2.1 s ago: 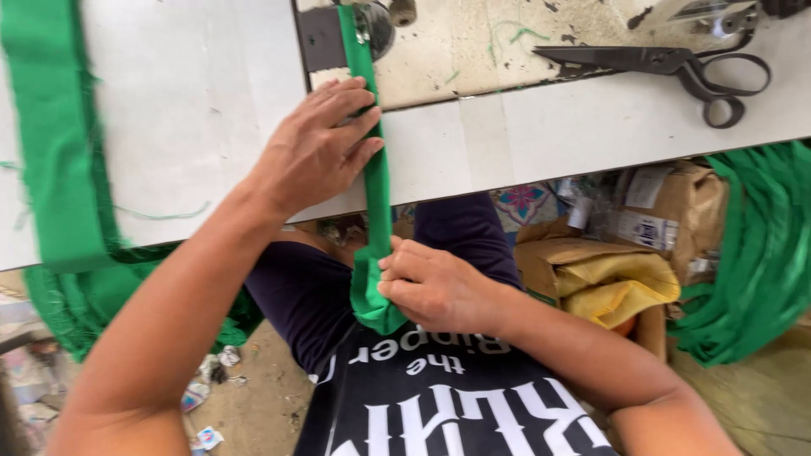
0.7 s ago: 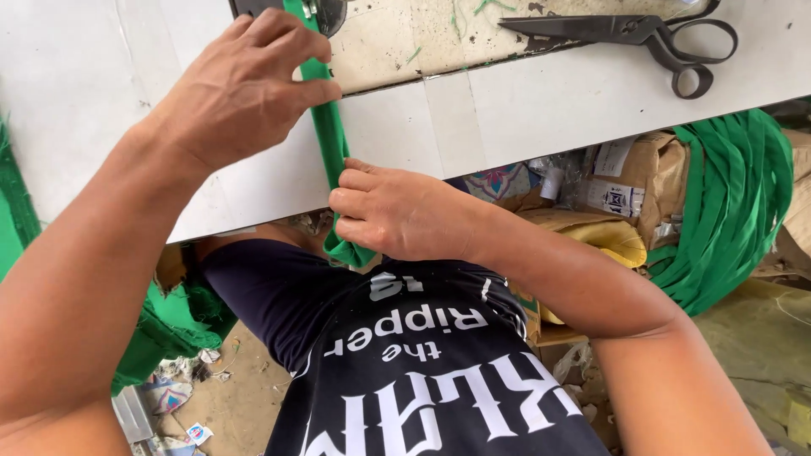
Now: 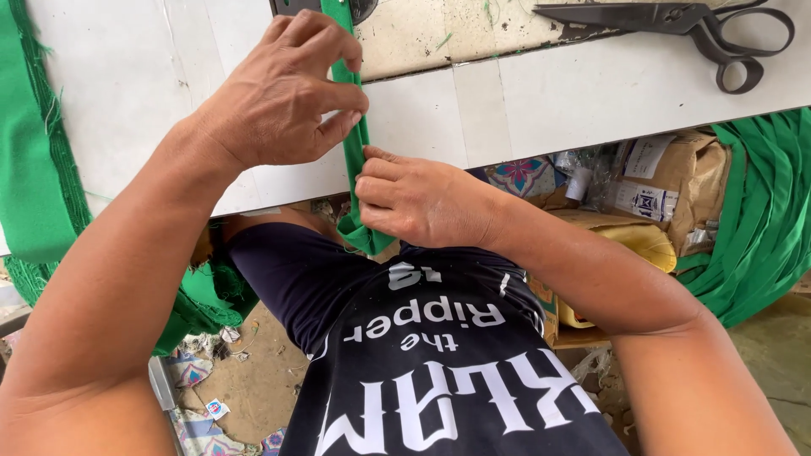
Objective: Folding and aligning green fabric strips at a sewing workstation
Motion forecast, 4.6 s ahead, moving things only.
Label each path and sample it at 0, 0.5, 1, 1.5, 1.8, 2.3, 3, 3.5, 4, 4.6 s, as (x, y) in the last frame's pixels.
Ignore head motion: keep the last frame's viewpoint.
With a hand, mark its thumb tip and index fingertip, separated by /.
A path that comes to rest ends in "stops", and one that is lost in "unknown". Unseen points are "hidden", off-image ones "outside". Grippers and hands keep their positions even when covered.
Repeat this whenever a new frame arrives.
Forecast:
folded green fabric strip: (355, 146) (348, 135) (355, 136) (346, 114) (349, 97) (355, 112) (346, 88) (346, 94) (368, 142) (391, 193)
left hand: (357, 111)/(353, 116) (364, 101)/(347, 56) (352, 133)/(358, 93) (345, 91)/(351, 53) (333, 57)/(334, 42) (342, 127)/(360, 104) (336, 87)/(343, 64) (331, 79)/(343, 63) unknown
right hand: (364, 198)/(381, 212) (358, 203)/(355, 208) (361, 200)/(358, 209) (354, 154)/(350, 159) (374, 136)/(354, 132) (375, 145)/(368, 143) (362, 77)/(352, 82) (363, 70)/(348, 69) (382, 173)/(391, 176) (414, 288)/(418, 302)

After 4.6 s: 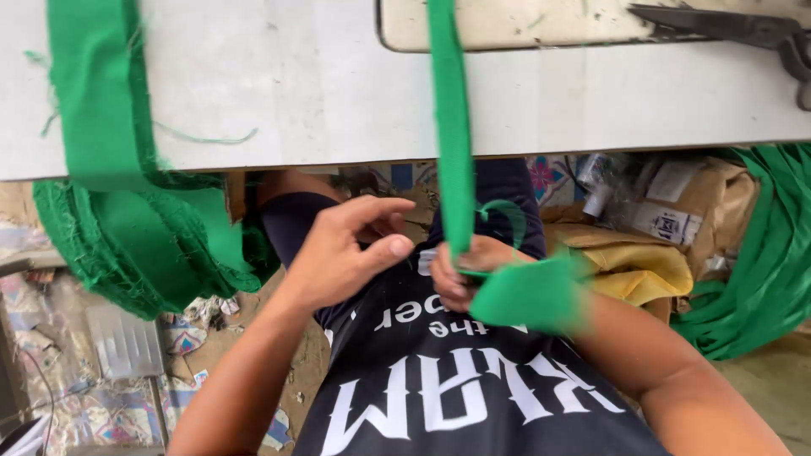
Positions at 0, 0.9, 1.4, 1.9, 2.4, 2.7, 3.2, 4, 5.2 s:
folded green fabric strip: (455, 171) (442, 199) (442, 195) (441, 196) (440, 199) (437, 199) (433, 203) (428, 199) (455, 183)
left hand: (414, 242)/(412, 208) (459, 278)/(451, 243) (421, 253)/(420, 250) (429, 256)/(424, 255) (436, 266)/(431, 272) (437, 269)/(430, 276) (433, 270)/(429, 276) (430, 281)/(424, 267) (447, 145)/(418, 147)
right hand: (467, 268)/(465, 283) (470, 251)/(463, 258) (452, 255)/(456, 257) (447, 268)/(458, 268) (450, 267)/(460, 269) (443, 271)/(452, 273) (440, 280)/(444, 275) (458, 290)/(429, 277) (467, 254)/(465, 260)

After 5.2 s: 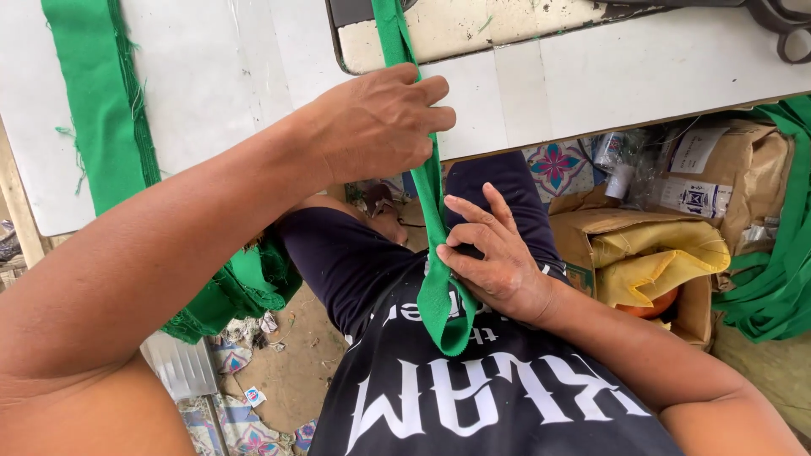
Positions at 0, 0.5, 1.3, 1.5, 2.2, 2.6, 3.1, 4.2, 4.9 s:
folded green fabric strip: (427, 184) (419, 181) (420, 188) (418, 185) (417, 142) (407, 139) (403, 141) (393, 121) (416, 133)
left hand: (417, 148)/(388, 155) (406, 135)/(401, 148) (423, 143)/(406, 156) (421, 151)/(414, 135) (395, 33)/(382, 50) (394, 22)/(374, 45) (392, 51)/(383, 34) (386, 52)/(385, 12) (413, 111)/(393, 81)
right hand: (447, 250)/(443, 256) (457, 245)/(447, 255) (436, 254)/(432, 258) (434, 252)/(434, 253) (437, 245)/(458, 251) (429, 242)/(453, 253) (416, 258)/(426, 260) (402, 206)/(417, 211) (427, 209)/(429, 205)

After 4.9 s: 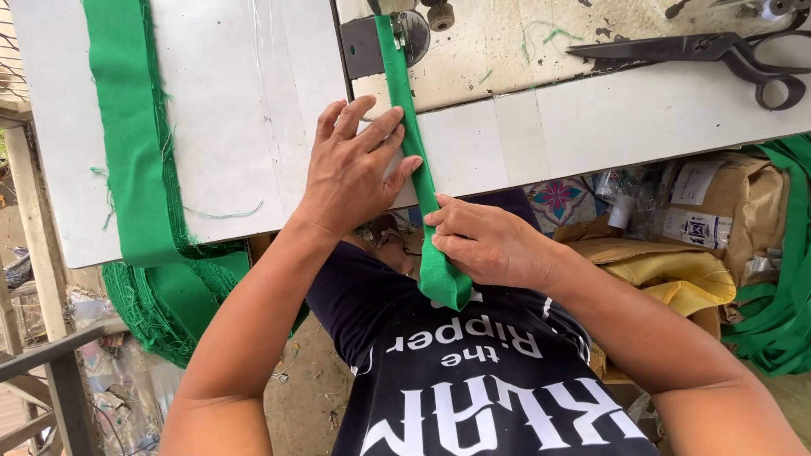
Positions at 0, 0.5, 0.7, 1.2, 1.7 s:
folded green fabric strip: (422, 177) (427, 184) (420, 189) (408, 153) (403, 139)
left hand: (419, 157)/(401, 130) (426, 166)/(414, 142) (418, 171)/(413, 150) (407, 133)/(402, 113) (405, 138)/(399, 125)
right hand: (434, 248)/(435, 243) (439, 250)/(434, 243) (433, 243)/(426, 238) (419, 195)/(411, 196) (409, 177)/(405, 177)

